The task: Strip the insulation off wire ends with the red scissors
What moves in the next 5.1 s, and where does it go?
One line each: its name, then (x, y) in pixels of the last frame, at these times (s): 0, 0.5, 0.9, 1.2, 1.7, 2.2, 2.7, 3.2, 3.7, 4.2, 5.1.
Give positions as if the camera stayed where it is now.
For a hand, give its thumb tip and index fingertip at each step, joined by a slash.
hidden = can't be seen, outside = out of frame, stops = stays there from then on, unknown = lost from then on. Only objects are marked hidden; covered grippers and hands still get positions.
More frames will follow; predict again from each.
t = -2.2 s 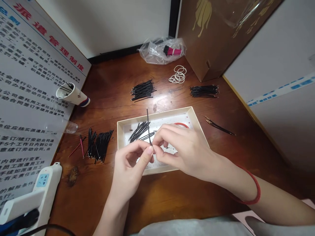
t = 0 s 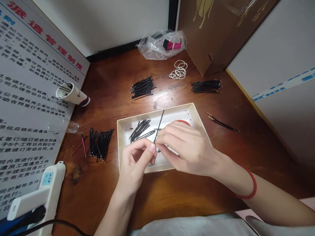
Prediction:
short black wire: (159, 127) (162, 126) (154, 123) (157, 125) (149, 126) (163, 128) (167, 128) (154, 130) (151, 128) (155, 132) (152, 126)
left hand: (157, 142)/(155, 159) (159, 142)/(155, 160) (156, 139)/(156, 158) (157, 139)/(157, 158) (161, 141)/(158, 160) (159, 145)/(156, 164) (162, 145)/(157, 166) (163, 142)/(163, 154) (162, 144)/(165, 155) (164, 152)/(163, 159) (159, 144)/(162, 153)
right hand: (159, 141)/(159, 150) (162, 140)/(161, 149) (159, 139)/(158, 144) (156, 144)/(159, 155) (159, 140)/(162, 150) (161, 143)/(163, 155) (163, 144)/(166, 156) (165, 140)/(166, 149) (163, 141)/(162, 148) (161, 145)/(155, 149) (160, 140)/(161, 141)

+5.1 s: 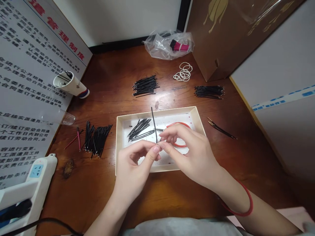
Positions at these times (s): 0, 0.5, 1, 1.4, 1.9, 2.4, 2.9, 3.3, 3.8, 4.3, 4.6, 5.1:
short black wire: (155, 126) (167, 133) (171, 135) (172, 134) (161, 130) (158, 129) (168, 135) (168, 136) (174, 141) (161, 142) (135, 122) (162, 139)
left hand: (160, 145)/(162, 154) (163, 148)/(158, 167) (166, 152)/(160, 169) (168, 152)/(157, 172) (164, 148)/(161, 163) (167, 148)/(163, 161) (165, 153)/(161, 179) (166, 149)/(152, 174) (159, 151)/(149, 179) (150, 149)/(141, 176) (132, 139)/(131, 164) (151, 150)/(151, 161)
right hand: (161, 140)/(162, 142) (165, 149)/(170, 162) (169, 151)/(176, 164) (170, 151)/(179, 163) (161, 149)/(165, 154) (163, 145)/(166, 157) (166, 155)/(174, 168) (165, 153)/(173, 165) (182, 132)/(187, 141) (203, 115)/(207, 124) (178, 137)/(178, 144) (171, 137)/(165, 130)

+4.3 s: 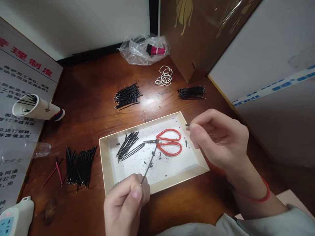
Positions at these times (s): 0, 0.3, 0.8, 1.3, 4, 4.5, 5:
short black wire: (150, 164) (115, 149) (150, 158) (151, 164) hidden hidden hidden
left hand: (136, 179)/(131, 213) (114, 172)/(116, 203) (140, 174)/(141, 188) (139, 176)/(140, 185) (134, 153)/(133, 155) (134, 154)/(133, 157) (133, 155)/(135, 158)
right hand: (186, 129)/(191, 140) (166, 153)/(168, 162) (159, 157)/(150, 153) (159, 157)/(154, 162) unknown

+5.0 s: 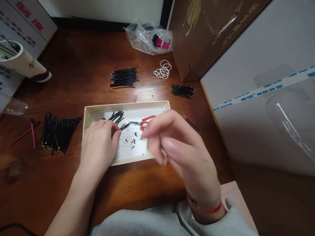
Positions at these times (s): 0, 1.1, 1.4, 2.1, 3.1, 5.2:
red-handled scissors: (145, 123) (143, 135) (145, 134) (149, 129) (145, 138) hidden
short black wire: (121, 128) (118, 121) (118, 122) (127, 128) (126, 133) (127, 133)
left hand: (119, 130)/(119, 133) (119, 124)/(120, 122) (117, 125)/(119, 124) (119, 129)/(126, 128) (120, 136)/(124, 138) (120, 137)/(125, 138)
right hand: (152, 156)/(141, 151) (143, 135)/(142, 133) (146, 133)/(145, 135) (151, 130)/(151, 130) (155, 136)/(151, 139) unknown

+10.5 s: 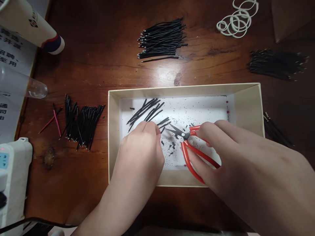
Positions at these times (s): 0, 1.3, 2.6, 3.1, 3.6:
right hand: (216, 151)/(215, 161) (220, 157)/(211, 166) unknown

